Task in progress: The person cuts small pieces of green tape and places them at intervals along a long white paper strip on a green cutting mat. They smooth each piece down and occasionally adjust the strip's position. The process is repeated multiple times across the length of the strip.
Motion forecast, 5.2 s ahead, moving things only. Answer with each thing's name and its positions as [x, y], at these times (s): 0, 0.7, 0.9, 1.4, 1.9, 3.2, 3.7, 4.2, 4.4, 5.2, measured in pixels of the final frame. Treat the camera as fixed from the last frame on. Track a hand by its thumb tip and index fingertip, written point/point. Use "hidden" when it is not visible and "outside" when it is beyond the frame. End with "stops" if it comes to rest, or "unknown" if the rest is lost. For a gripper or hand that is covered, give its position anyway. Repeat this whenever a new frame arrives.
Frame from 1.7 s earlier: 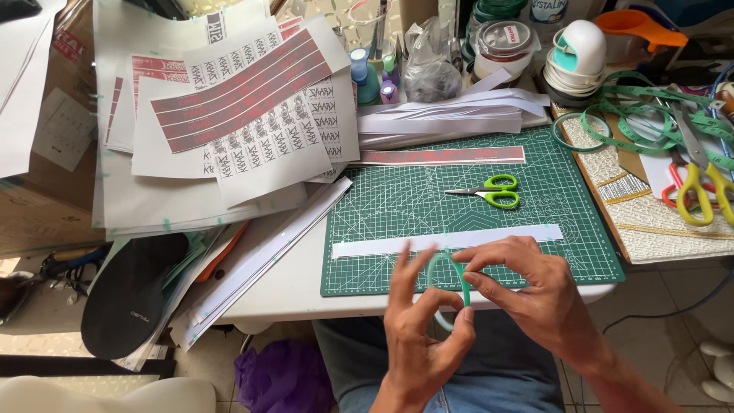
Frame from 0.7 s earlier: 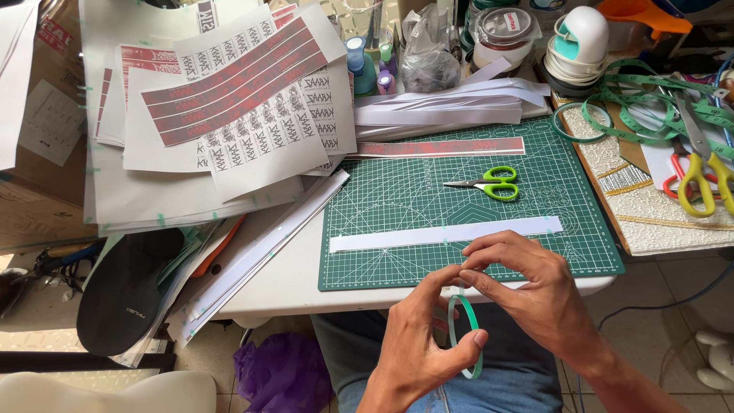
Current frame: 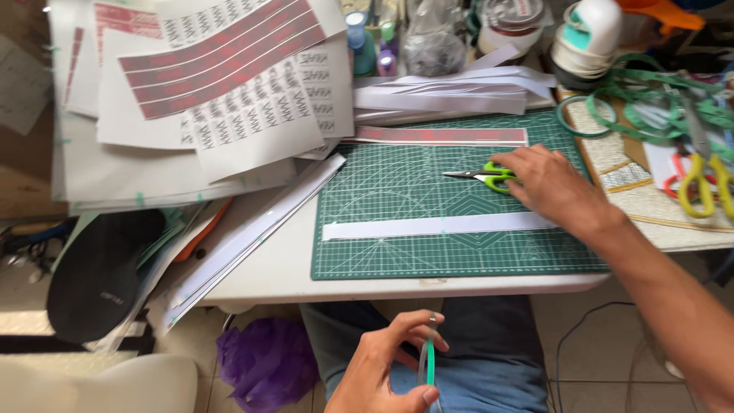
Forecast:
green tape roll: [428, 369] [404, 360] [404, 363] [409, 368] [409, 371] [419, 179] stops
small green-handled scissors: [486, 176] [477, 312] [475, 325] [473, 328] [473, 324] [523, 172] stops
left hand: [434, 394]/[436, 312] [395, 377]/[394, 294] [397, 380]/[396, 297] [405, 387]/[406, 302] [405, 393]/[407, 305] [463, 242]/[427, 180] [465, 247]/[436, 191] [430, 229]/[429, 218] [441, 240]/[437, 227] [304, 282]/[322, 266]
right hand: [509, 184]/[498, 162] [502, 350]/[459, 311] [493, 377]/[450, 327] [483, 376]/[437, 324] [477, 367]/[436, 331] [472, 192]/[461, 172] [453, 200]/[449, 165] [463, 223]/[461, 180] [457, 230]/[450, 186] [335, 222]/[327, 214]

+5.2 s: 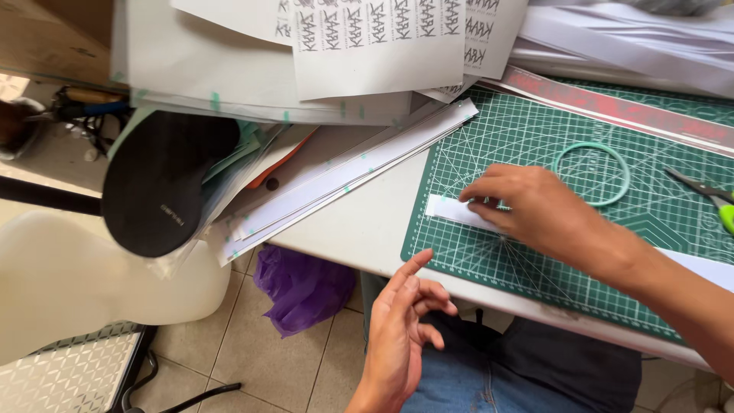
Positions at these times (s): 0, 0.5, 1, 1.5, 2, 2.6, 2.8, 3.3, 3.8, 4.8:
left hand: [412, 280]/[427, 255] [410, 243]/[433, 230] [404, 234]/[432, 227] [397, 236]/[434, 230] [390, 235]/[433, 229] [391, 237]/[432, 230] [392, 238]/[432, 230] [423, 198]/[424, 188] [428, 192]/[428, 186] [418, 192]/[420, 186]
right hand: [471, 212]/[460, 196] [433, 201]/[443, 190] [430, 198]/[440, 192] [429, 196]/[438, 189] [428, 197]/[438, 191] [428, 199]/[438, 192] [427, 198]/[439, 192] [426, 200]/[440, 191] [430, 200]/[435, 189] [428, 204]/[439, 195]

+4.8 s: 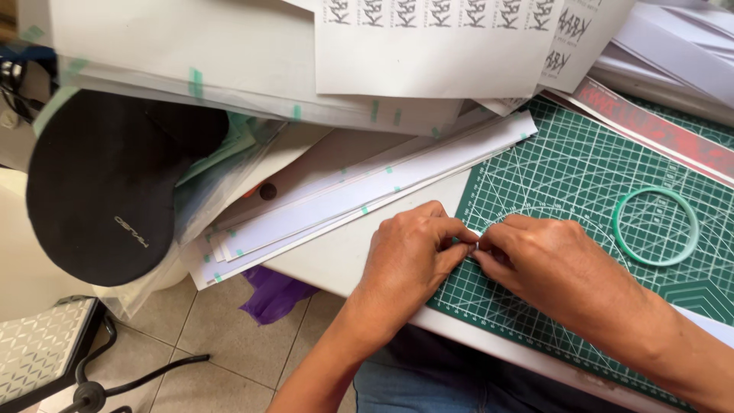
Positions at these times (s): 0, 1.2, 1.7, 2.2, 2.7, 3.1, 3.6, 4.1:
right hand: [477, 257]/[492, 247] [477, 256]/[493, 249] [481, 257]/[491, 249] [484, 257]/[492, 248] [517, 288]/[488, 255] [514, 285]/[491, 253] [481, 259]/[490, 247] [477, 256]/[486, 244]

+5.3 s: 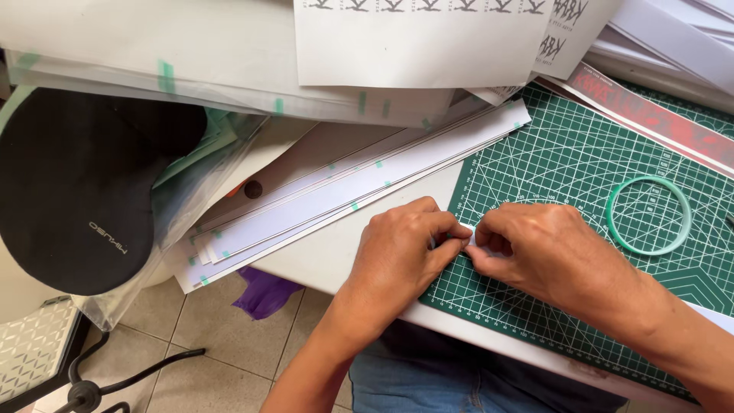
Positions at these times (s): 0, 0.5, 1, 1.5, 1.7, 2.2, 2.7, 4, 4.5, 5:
long white paper strip: [705, 314] [705, 314] [705, 314] [705, 314] [705, 314] [705, 314] [705, 314] [705, 314] [668, 319] [666, 316]
left hand: [461, 243]/[459, 237] [459, 239]/[461, 234] [462, 240]/[463, 235] [471, 249]/[474, 242] [477, 260]/[482, 246] [465, 252]/[470, 232] [488, 305]/[484, 296] outside/[685, 355] [504, 287]/[507, 268] [515, 293]/[522, 268]
right hand: [475, 253]/[484, 240] [466, 250]/[483, 240] [468, 251]/[483, 238] [514, 275]/[516, 262] [593, 372]/[595, 352] outside outside outside unknown

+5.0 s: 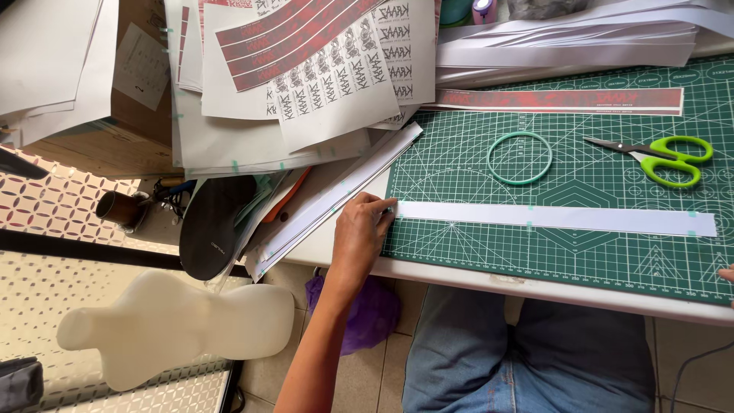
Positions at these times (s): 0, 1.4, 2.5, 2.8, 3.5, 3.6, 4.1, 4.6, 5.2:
long white paper strip: [539, 217] [537, 218] [543, 211] [556, 182] [531, 168] [527, 184] [520, 228] [525, 230] [512, 226]
left hand: [392, 214]/[394, 199] [392, 218]/[391, 198] [421, 194]/[419, 177] [477, 153]/[478, 126] [401, 163]/[402, 141] [400, 178]/[401, 164] [396, 213]/[399, 211] [382, 220]/[389, 213] [520, 270]/[537, 240]
right hand: [697, 274]/[693, 249] [713, 292]/[704, 262] outside [679, 228]/[669, 170] [703, 206]/[700, 186] [693, 215]/[697, 199] [654, 265]/[646, 246] [646, 279]/[628, 247] outside

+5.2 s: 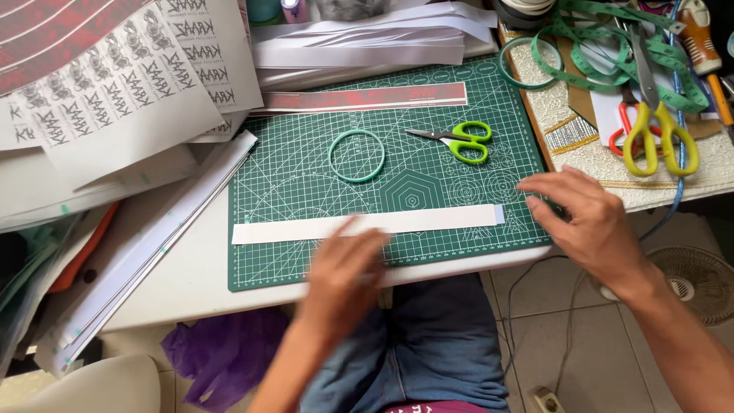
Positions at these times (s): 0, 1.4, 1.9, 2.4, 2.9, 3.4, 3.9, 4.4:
left hand: [377, 267]/[384, 235] [504, 285]/[470, 217] [510, 289]/[471, 219] [508, 288]/[471, 218] stops
right hand: [530, 203]/[524, 185] [498, 210]/[488, 197] [501, 209]/[494, 197] [507, 206]/[481, 189] [509, 211]/[479, 190] [511, 238]/[479, 209] [518, 235]/[490, 211] [508, 246]/[495, 227]

